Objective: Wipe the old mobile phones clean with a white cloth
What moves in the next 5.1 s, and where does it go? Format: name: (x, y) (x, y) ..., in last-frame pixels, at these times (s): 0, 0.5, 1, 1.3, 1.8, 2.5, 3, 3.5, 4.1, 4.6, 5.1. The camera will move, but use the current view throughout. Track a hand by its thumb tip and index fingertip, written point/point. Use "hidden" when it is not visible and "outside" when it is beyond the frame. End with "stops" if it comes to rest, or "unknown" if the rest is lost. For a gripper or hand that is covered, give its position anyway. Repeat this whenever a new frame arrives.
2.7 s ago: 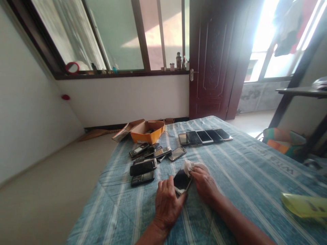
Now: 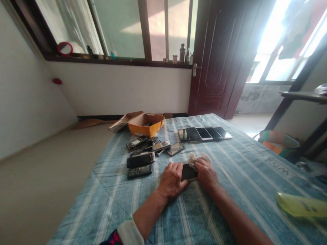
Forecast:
white cloth: (199, 159) (198, 160) (189, 163) (195, 159) (196, 159) (196, 159) (189, 162) (189, 164) (189, 164) (194, 160) (192, 159)
left hand: (187, 179)/(184, 167) (188, 181)/(183, 165) (185, 179)/(181, 161) (187, 181)/(181, 162) (187, 181)/(180, 162) (187, 180)/(181, 162) (187, 180)/(181, 161) (185, 179)/(181, 161) (186, 180)/(182, 161) (182, 183)/(180, 162) (181, 185)/(178, 163)
right hand: (197, 167)/(191, 166) (196, 168)/(190, 166) (188, 173)/(181, 173) (194, 168)/(188, 168) (194, 168)/(189, 168) (195, 168)/(189, 168) (191, 171)/(184, 171) (186, 175)/(179, 178) (187, 176)/(178, 177) (194, 169)/(187, 168) (191, 167)/(185, 168)

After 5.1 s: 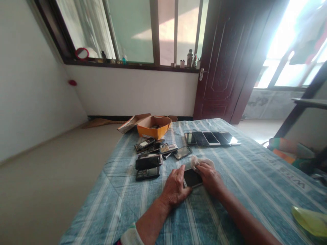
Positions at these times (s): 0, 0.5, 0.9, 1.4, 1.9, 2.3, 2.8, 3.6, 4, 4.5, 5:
white smartphone with dark screen: (195, 177) (198, 171) (196, 172) (198, 171) (198, 172) (202, 170) (198, 172) (198, 171) (198, 172) (201, 170) (198, 172)
white cloth: (200, 163) (194, 165) (200, 162) (199, 160) (193, 163) (193, 166) (195, 162) (193, 164) (194, 163) (192, 165) (203, 159)
left hand: (188, 189)/(186, 166) (188, 184)/(186, 163) stops
right hand: (199, 171)/(193, 172) (193, 174)/(188, 176) (198, 172)/(193, 173) (198, 169)/(193, 171) (194, 171)/(189, 172) (191, 176)/(187, 179) (195, 171)/(190, 173) (193, 173)/(187, 172) (195, 171)/(190, 171) (187, 177)/(183, 178) (203, 167)/(198, 168)

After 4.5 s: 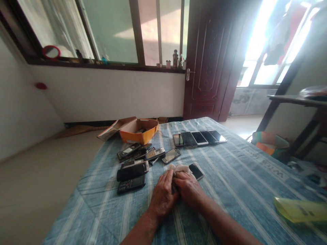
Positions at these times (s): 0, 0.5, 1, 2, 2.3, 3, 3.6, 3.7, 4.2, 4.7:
white smartphone with dark screen: (188, 176) (185, 179) (188, 179) (196, 178) (197, 178) (197, 180) (197, 180) (197, 180) (197, 180) (194, 177)
white cloth: (181, 170) (192, 162) (191, 162) (185, 168) (184, 166) (175, 173) (171, 168) (170, 167) (186, 170) (179, 185)
left hand: (175, 189)/(175, 171) (177, 190)/(175, 172) (180, 188)/(177, 172) (186, 187)/(180, 178) (186, 187)/(181, 174) (178, 177)/(175, 165) (177, 174)/(175, 171) (177, 173)/(174, 171) (185, 181)/(185, 168) (186, 195)/(178, 168)
right hand: (176, 184)/(172, 186) (192, 171)/(188, 172) (191, 171)/(187, 174) (189, 180)/(184, 182) (192, 176)/(187, 179) (182, 176)/(173, 178) (176, 176)/(171, 172) (172, 178)/(170, 172) (188, 168)/(186, 171) (179, 182)/(179, 183)

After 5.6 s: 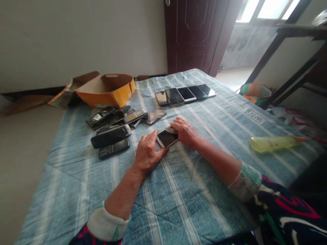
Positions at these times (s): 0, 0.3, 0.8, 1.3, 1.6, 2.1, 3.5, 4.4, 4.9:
white cloth: (173, 129) (159, 144) (161, 142) (170, 129) (160, 143) (170, 131) (171, 138) (177, 137) (172, 143)
right hand: (174, 131)/(169, 132) (163, 143)/(156, 142) (167, 137)/(162, 139) (173, 130)/(171, 133) (165, 141)/(159, 145) (174, 133)/(169, 134) (168, 149)/(161, 147) (179, 139)/(172, 137) (175, 143)/(166, 141)

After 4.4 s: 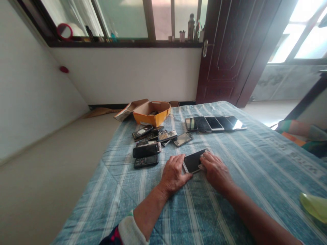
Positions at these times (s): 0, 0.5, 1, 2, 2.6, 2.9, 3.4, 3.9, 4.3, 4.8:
white smartphone with dark screen: (197, 161) (198, 160) (199, 160) (196, 161) (198, 163) (198, 163) (201, 161) (202, 162) (201, 163) (203, 164)
white cloth: (203, 163) (198, 167) (193, 166) (200, 160) (200, 160) (200, 161) (195, 166) (194, 167) (206, 161) (193, 172)
left hand: (190, 174)/(187, 156) (189, 172)/(184, 157) (188, 171)/(184, 160) (190, 171)/(187, 154) (190, 170)/(190, 156) (189, 168)/(190, 160) (193, 167)/(192, 168) (193, 167)/(192, 170) (191, 169)/(191, 170) (194, 169)/(194, 171)
right hand: (206, 165)/(199, 161) (201, 168)/(192, 164) (195, 170)/(185, 165) (200, 156)/(195, 154) (203, 154)/(200, 158) (203, 156)/(200, 159) (197, 160)/(194, 164) (198, 161)/(194, 164) (207, 154)/(203, 159) (195, 164)/(192, 169)

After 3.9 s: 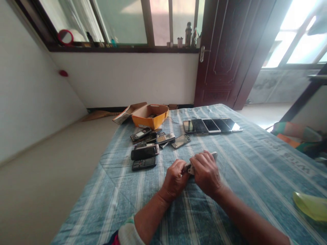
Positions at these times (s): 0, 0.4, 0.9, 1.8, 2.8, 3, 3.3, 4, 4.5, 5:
white cloth: (192, 169) (203, 162) (190, 173) (203, 165) (187, 174) (196, 168) (187, 174) (198, 167) (191, 174) (204, 168)
left hand: (191, 169)/(189, 171) (189, 170)/(188, 172) (191, 170)/(191, 172) (190, 172)/(191, 172) (189, 170)/(190, 174) (190, 170)/(190, 172) (190, 170)/(191, 173) (193, 175)/(190, 176) (192, 173)/(192, 175) (195, 169)/(200, 166)
right hand: (195, 163)/(191, 166) (204, 156)/(201, 160) (192, 165)/(189, 171) (205, 158)/(201, 163) (190, 165)/(188, 169) (197, 161)/(194, 165) (189, 167)/(187, 171) (201, 161)/(196, 165) (194, 166)/(188, 167) (207, 160)/(197, 155)

